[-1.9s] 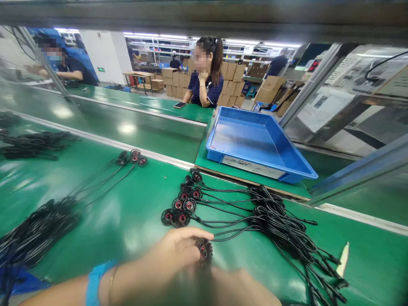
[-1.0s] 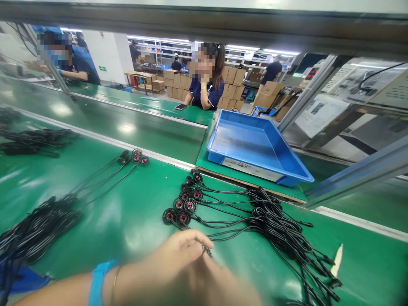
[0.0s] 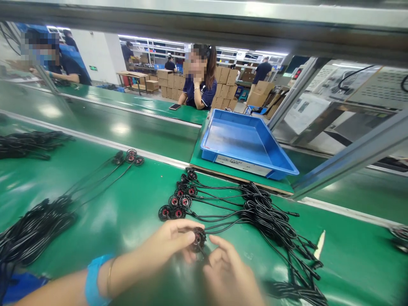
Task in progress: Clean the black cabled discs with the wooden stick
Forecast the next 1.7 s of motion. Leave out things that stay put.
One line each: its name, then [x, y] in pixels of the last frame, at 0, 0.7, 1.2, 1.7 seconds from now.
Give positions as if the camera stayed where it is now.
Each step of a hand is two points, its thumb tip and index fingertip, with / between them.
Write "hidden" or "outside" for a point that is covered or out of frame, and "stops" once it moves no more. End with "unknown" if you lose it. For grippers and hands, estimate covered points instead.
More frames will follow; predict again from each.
black and red cabled disc: [198, 239] [198, 243] [197, 248] [196, 251]
left hand: [199, 234]/[204, 228] [201, 239]/[209, 233] [203, 239]/[208, 241] [203, 243]/[204, 243]
right hand: [212, 262]/[210, 240] [217, 264]/[209, 258] [216, 269]/[210, 266] [212, 269]/[209, 270]

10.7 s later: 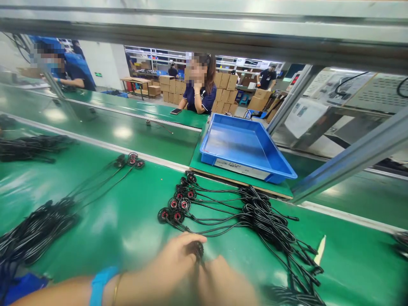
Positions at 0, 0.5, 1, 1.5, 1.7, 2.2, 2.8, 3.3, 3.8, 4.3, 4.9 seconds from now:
left hand: [198, 260]/[208, 242] [197, 260]/[208, 246] [195, 262]/[208, 247] [200, 259]/[206, 258] [197, 252]/[207, 253] [196, 248]/[207, 247] [200, 261]/[207, 262] [197, 255]/[207, 246] [196, 246]/[204, 239] [200, 265]/[209, 245] [196, 251]/[203, 238]
right hand: [205, 266]/[207, 276] [205, 266]/[206, 274] [204, 272]/[202, 277] [199, 273]/[199, 280] [199, 271]/[201, 278] [207, 269]/[206, 275] [199, 273]/[200, 279] [201, 274]/[202, 281] [205, 270]/[201, 269] [207, 266]/[206, 275] [201, 260]/[198, 265]

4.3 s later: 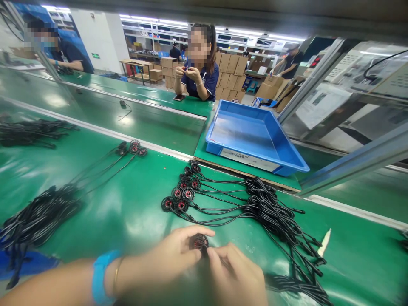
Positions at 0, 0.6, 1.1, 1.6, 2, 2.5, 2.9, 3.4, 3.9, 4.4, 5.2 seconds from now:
black and red cabled disc: [199, 243] [196, 235] [198, 240] [196, 237] [197, 238] [197, 236] [200, 237] [199, 237] [199, 240] [201, 235] [199, 233]
left hand: [205, 254]/[214, 235] [202, 241]/[208, 228] [201, 250]/[211, 238] [197, 240]/[210, 229] [199, 244]/[210, 231] [199, 241]/[209, 226] [198, 238]/[210, 228] [199, 241]/[209, 226] [201, 241]/[211, 234] [202, 243]/[209, 221] [200, 244]/[207, 223]
right hand: [212, 254]/[210, 262] [207, 250]/[202, 252] [212, 255]/[206, 254] [212, 246]/[204, 251] [215, 251]/[210, 242] [216, 252]/[207, 248] [211, 255]/[206, 255] [207, 255]/[205, 257] [203, 257]/[202, 259] [206, 247]/[203, 250] [208, 246]/[204, 245]

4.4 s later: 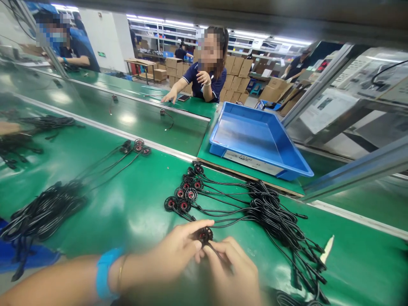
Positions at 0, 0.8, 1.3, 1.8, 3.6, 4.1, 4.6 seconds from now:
black and red cabled disc: [203, 236] [202, 235] [199, 235] [197, 240] hidden hidden [196, 231]
flat wooden stick: [327, 250] [327, 250] [327, 250] [327, 250] [327, 250] [340, 267] [396, 245]
left hand: [205, 245]/[212, 222] [202, 245]/[210, 225] [205, 246]/[205, 228] [204, 252]/[207, 242] unknown
right hand: [209, 249]/[206, 251] [210, 248]/[207, 246] [210, 251]/[207, 248] [210, 258]/[204, 252] [184, 258]/[193, 255] [376, 257]/[395, 261] [375, 231]/[354, 225]

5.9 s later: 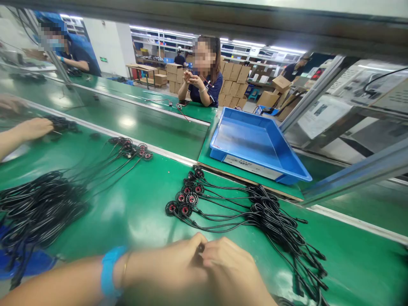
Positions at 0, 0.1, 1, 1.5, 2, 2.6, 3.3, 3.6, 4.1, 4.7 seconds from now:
flat wooden stick: [229, 255] [226, 253] [223, 263] [223, 258] [217, 247] [220, 247] [224, 258] [223, 246] [224, 258] [218, 244]
left hand: [205, 286]/[208, 262] [207, 281]/[211, 254] [204, 263]/[209, 245] [209, 258]/[207, 238] [208, 271]/[209, 254] [207, 271]/[206, 252] [202, 274]/[207, 255] [201, 269]/[206, 249] [203, 275]/[208, 255] [204, 265]/[206, 247]
right hand: [209, 263]/[203, 266] [214, 256]/[208, 256] [211, 258]/[205, 258] [214, 253]/[210, 251] [209, 250]/[203, 254] [213, 252]/[205, 256] [211, 258]/[207, 259] [212, 247]/[207, 251] [211, 259]/[206, 257] [213, 247]/[208, 250]

